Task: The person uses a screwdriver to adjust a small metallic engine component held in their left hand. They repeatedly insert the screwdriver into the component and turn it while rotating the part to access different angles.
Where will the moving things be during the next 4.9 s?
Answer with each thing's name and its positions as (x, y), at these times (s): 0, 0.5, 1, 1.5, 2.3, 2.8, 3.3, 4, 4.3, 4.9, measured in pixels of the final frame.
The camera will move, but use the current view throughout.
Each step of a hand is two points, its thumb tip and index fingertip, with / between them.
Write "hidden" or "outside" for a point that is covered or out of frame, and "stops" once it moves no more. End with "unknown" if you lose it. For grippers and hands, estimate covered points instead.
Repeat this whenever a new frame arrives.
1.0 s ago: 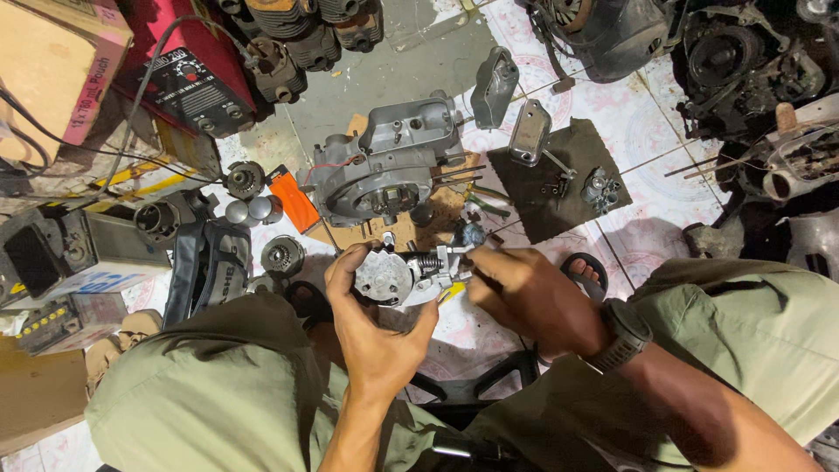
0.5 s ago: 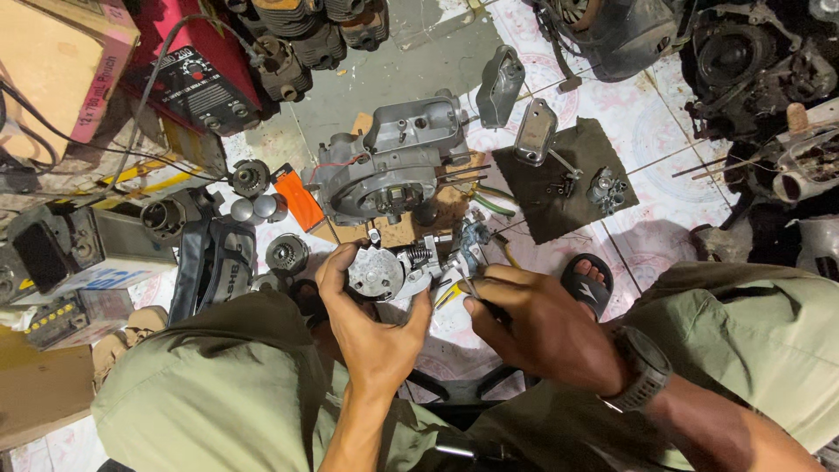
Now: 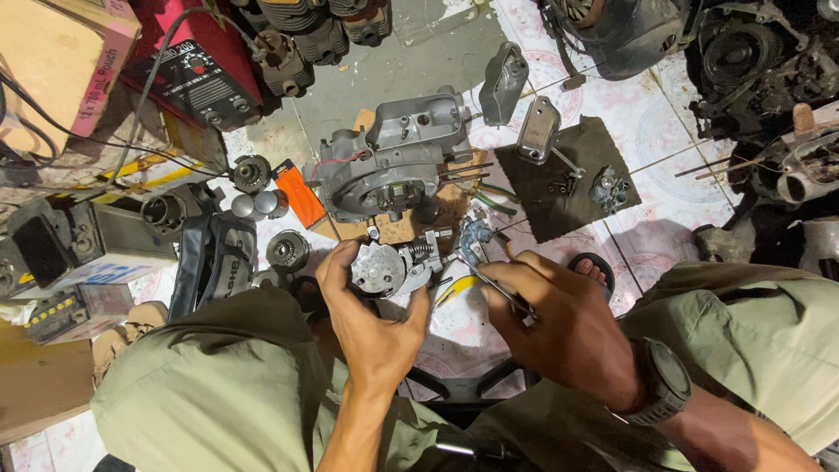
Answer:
left hand: (417, 284)/(351, 248) (445, 300)/(396, 249) (448, 301)/(386, 251) (421, 284)/(349, 249) (437, 301)/(392, 245) (450, 307)/(399, 250) (420, 284)/(348, 247) (419, 283)/(356, 246) (423, 294)/(368, 248) (402, 311)/(337, 265)
right hand: (487, 294)/(482, 271) (507, 256)/(517, 229) (504, 237)/(491, 223) (477, 303)/(494, 309) (513, 276)/(519, 243) (537, 251)/(503, 202) (477, 299)/(489, 308) (495, 304)/(475, 272) (499, 277)/(494, 248) (459, 224)/(452, 175)

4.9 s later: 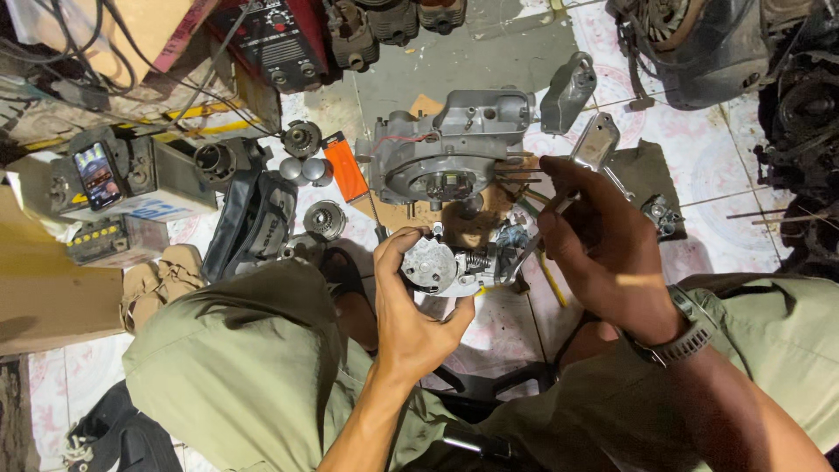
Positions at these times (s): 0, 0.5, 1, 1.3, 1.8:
left hand: (464, 293)/(413, 236) (437, 290)/(374, 241) (423, 281)/(349, 240) (429, 278)/(357, 239) (438, 267)/(370, 231)
right hand: (545, 216)/(545, 167) (494, 212)/(486, 195) (468, 255)/(463, 225) (472, 252)/(472, 246) (497, 278)/(487, 272)

